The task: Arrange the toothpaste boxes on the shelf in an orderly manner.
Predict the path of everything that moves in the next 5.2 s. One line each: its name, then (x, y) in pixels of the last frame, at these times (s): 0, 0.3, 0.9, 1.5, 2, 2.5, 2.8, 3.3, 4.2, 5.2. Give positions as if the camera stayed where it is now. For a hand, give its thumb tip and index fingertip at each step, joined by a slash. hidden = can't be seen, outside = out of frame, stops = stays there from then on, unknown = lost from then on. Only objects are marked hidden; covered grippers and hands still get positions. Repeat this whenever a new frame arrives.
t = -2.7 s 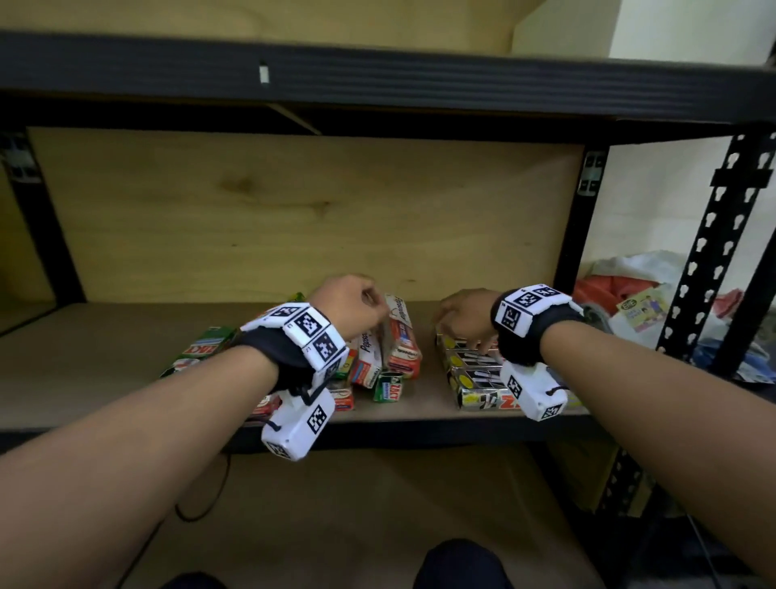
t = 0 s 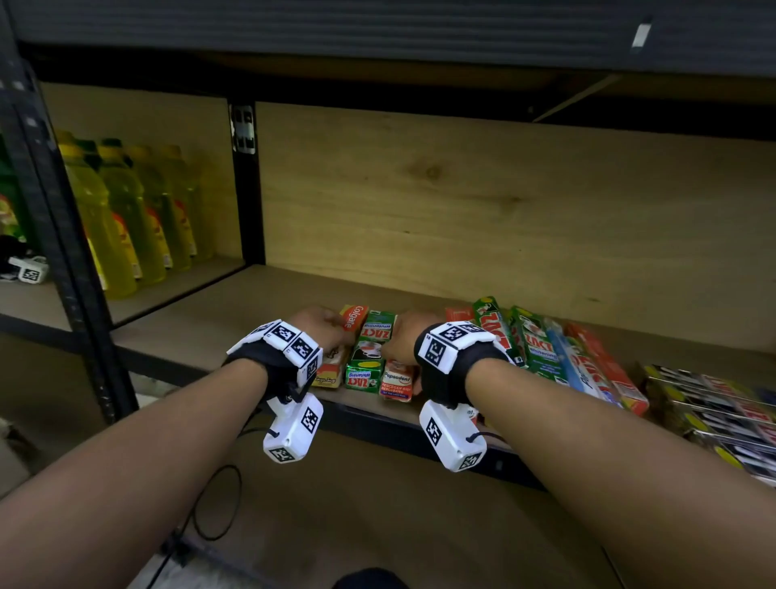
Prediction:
green Zact toothpaste box: (492, 323) (492, 323) (492, 323) (492, 323) (511, 357) (506, 335) (475, 314) (371, 310) (348, 327) (350, 329)
blue and white Pepsodent box: (567, 359) (567, 359) (567, 359) (567, 359) (572, 385) (584, 362) (565, 329) (444, 314) (382, 331) (376, 324)
left hand: (358, 337)/(350, 321) (353, 332)/(347, 323) (448, 317)/(437, 314) (545, 333)/(509, 331) (528, 343)/(503, 323) (516, 329)/(491, 301) (482, 306)/(463, 278) (376, 287)/(370, 273) (342, 304)/(340, 300) (534, 354)/(530, 345)
right hand: (383, 351)/(392, 343) (380, 346)/(392, 353) (499, 315)/(501, 314) (583, 362)/(600, 375) (558, 366)/(573, 376) (594, 357)/(607, 357) (574, 323)/(572, 325) (449, 309)/(451, 312) (398, 319)/(397, 325) (612, 359)/(615, 366)

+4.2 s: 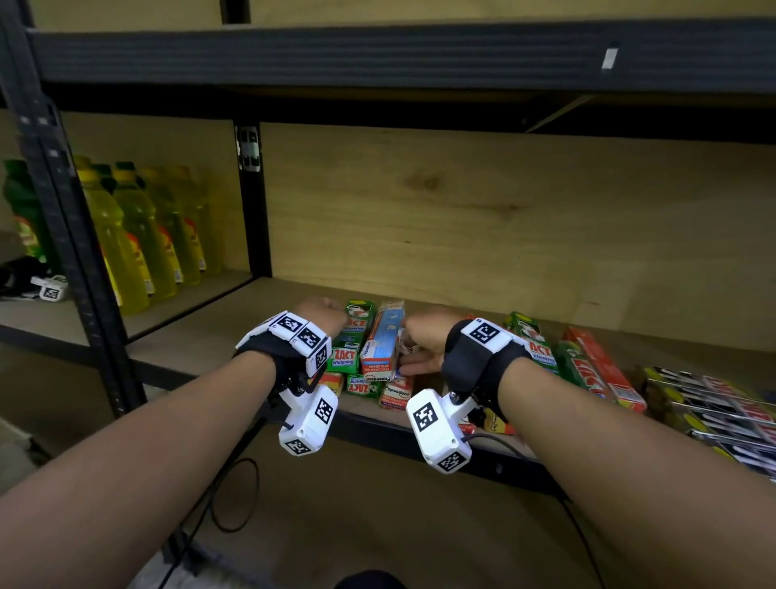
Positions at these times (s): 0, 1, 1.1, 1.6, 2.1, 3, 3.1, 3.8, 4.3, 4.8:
red and yellow Colgate box: hidden hidden hidden (468, 375) (466, 360) (340, 324) (337, 324) (345, 317) stops
red and yellow Colgate box: (605, 368) (605, 368) (605, 368) (617, 379) (625, 365) (423, 328) (417, 334) (389, 337) (410, 326) (410, 326)
green Zact toothpaste box: (531, 340) (531, 340) (531, 340) (531, 340) (531, 340) (531, 340) (531, 340) (531, 340) (531, 340) (538, 363)
left hand: (344, 314)/(342, 310) (531, 359)/(528, 350) (524, 361)/(524, 346) (494, 351)/(474, 326) (482, 336)/(473, 330) (356, 295)/(349, 293) (353, 300)/(345, 296) (361, 296)/(352, 295) (377, 299)/(370, 307) (484, 346)/(475, 346)
right hand: (398, 328)/(398, 333) (609, 361)/(614, 369) (609, 369)/(617, 376) (603, 389)/(620, 398) (609, 361)/(621, 357) (426, 319)/(428, 315) (418, 327)/(420, 328) (401, 339)/(393, 337) (446, 344)/(431, 339) (559, 356)/(542, 351)

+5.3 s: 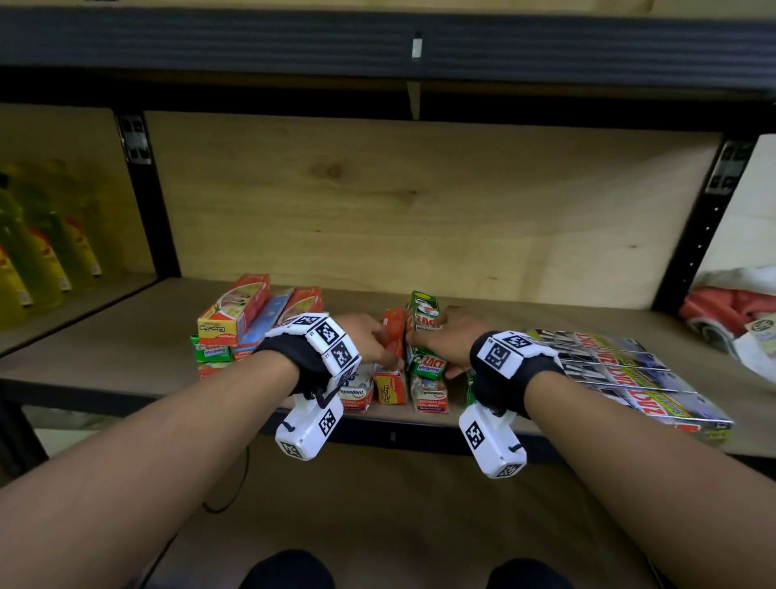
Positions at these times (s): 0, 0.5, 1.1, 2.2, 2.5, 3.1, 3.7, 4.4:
green Zact toothpaste box: (424, 334) (463, 323) (504, 363) (485, 335) (485, 335) hidden hidden hidden
red and yellow Colgate box: (390, 362) (393, 362) (392, 360) (384, 346) (381, 342) (322, 289) (180, 287) (186, 346)
white and red Pepsodent box: (429, 392) (429, 392) (429, 392) (424, 365) (422, 369) (359, 332) (254, 310) (256, 312)
left hand: (403, 363)/(387, 350) (413, 368)/(385, 355) (411, 370)/(385, 352) (375, 354)/(380, 337) (372, 351)/(377, 334) (310, 294)/(315, 279) (165, 282)/(177, 273) (184, 334)/(194, 328)
right hand: (400, 337)/(428, 341) (450, 332)/(457, 317) (503, 362)/(512, 360) (404, 366)/(421, 365) (414, 365)/(425, 347) (364, 328)/(369, 305) (258, 306)/(266, 293) (248, 310)/(262, 300)

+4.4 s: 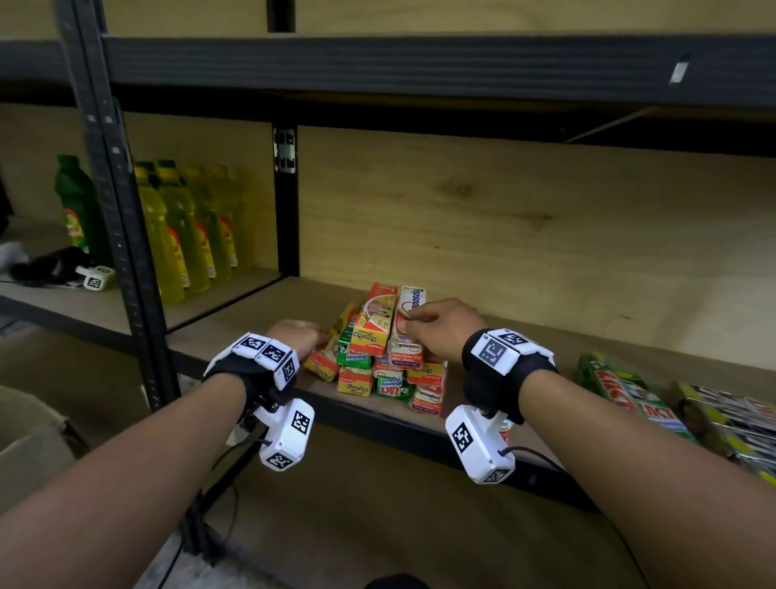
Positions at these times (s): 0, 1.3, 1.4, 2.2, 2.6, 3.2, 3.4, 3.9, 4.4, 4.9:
green Zact toothpaste box: hidden (695, 435) (696, 433) (679, 428) (656, 421) (634, 405) (643, 406) (649, 389) (668, 384) (667, 382)
green Zact toothpaste box: (624, 395) (624, 395) (645, 417) (638, 441) (613, 440) (647, 442) (652, 441) (659, 419) (678, 415) (677, 411)
left hand: (325, 335)/(331, 330) (580, 397)/(596, 374) (575, 400)/(604, 373) (565, 431)/(568, 386) (528, 400)/(554, 377) (562, 425)/(566, 377) (562, 421)/(569, 384) (583, 410)/(569, 375) (595, 405)/(580, 374) (593, 400)/(580, 371)
right hand: (394, 321)/(402, 313) (683, 418)/(683, 420) (674, 420)/(677, 419) (652, 431)/(653, 415) (651, 430)/(623, 401) (658, 415)/(614, 399) (655, 457)/(627, 405) (691, 436)/(631, 385) (696, 426)/(641, 375) (689, 418)/(639, 373)

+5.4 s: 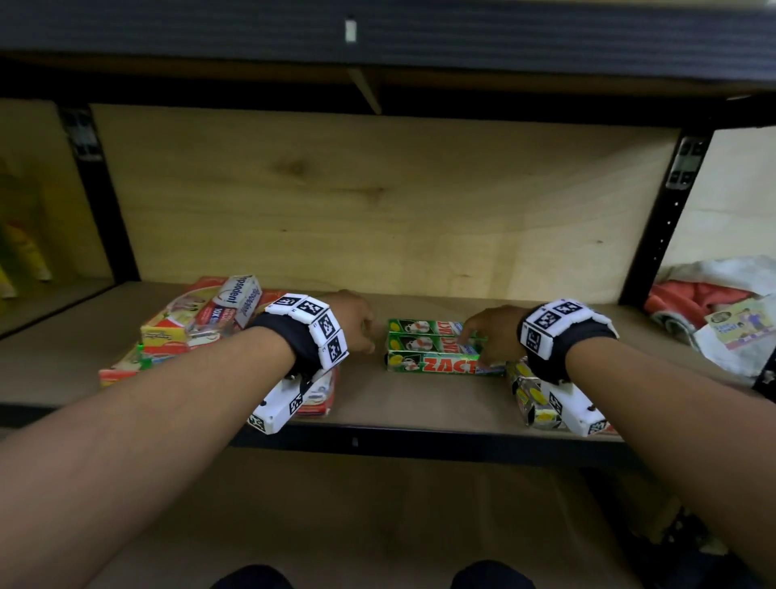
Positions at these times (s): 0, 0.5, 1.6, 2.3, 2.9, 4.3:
red and yellow Colgate box: (182, 311) hidden (177, 316) (169, 316) (246, 315) (291, 338)
green Zact toothpaste box: (430, 328) hidden (450, 330) stops
green Zact toothpaste box: (441, 356) (352, 357) stops
white and red Pepsodent box: (226, 310) hidden (213, 314) (228, 313) (330, 323) (343, 361)
left hand: (375, 346)/(365, 336) (247, 320)/(249, 312) (181, 314)/(184, 299) (202, 319)/(175, 312) (267, 315)/(266, 294) (270, 302)/(266, 306)
right hand: (475, 360)/(458, 343) (365, 347)/(353, 331) (180, 317)/(219, 328) (213, 332)/(236, 326) (332, 339)/(344, 337) (344, 329)/(350, 335)

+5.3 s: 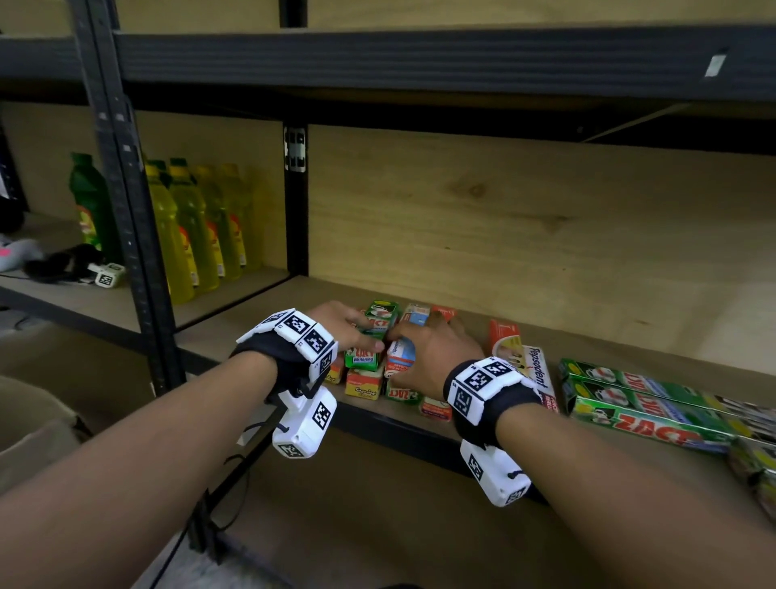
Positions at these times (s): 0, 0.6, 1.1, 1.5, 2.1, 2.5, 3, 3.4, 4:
green Zact toothpaste box: (371, 334) (376, 334) (402, 337) (413, 339) (410, 339) (412, 336) (529, 295) (693, 325) (739, 411)
blue and white Pepsodent box: (406, 338) (436, 320) (526, 319) (578, 347) (531, 373) (534, 372) (545, 383) stops
left hand: (386, 345)/(374, 325) (389, 348)/(375, 324) (413, 349)/(397, 332) (424, 351)/(405, 335) (425, 354)/(403, 333) (419, 346)/(405, 328) (491, 333)/(506, 291) (642, 382)/(628, 307) (662, 376)/(682, 282)
right hand: (392, 378)/(391, 335) (438, 309)/(438, 301) (557, 311)/(551, 302) (596, 337)/(599, 332) (544, 381)/(531, 370) (551, 381)/(544, 356) (603, 331)/(611, 285) (684, 323)/(683, 315) (731, 384)/(691, 353)

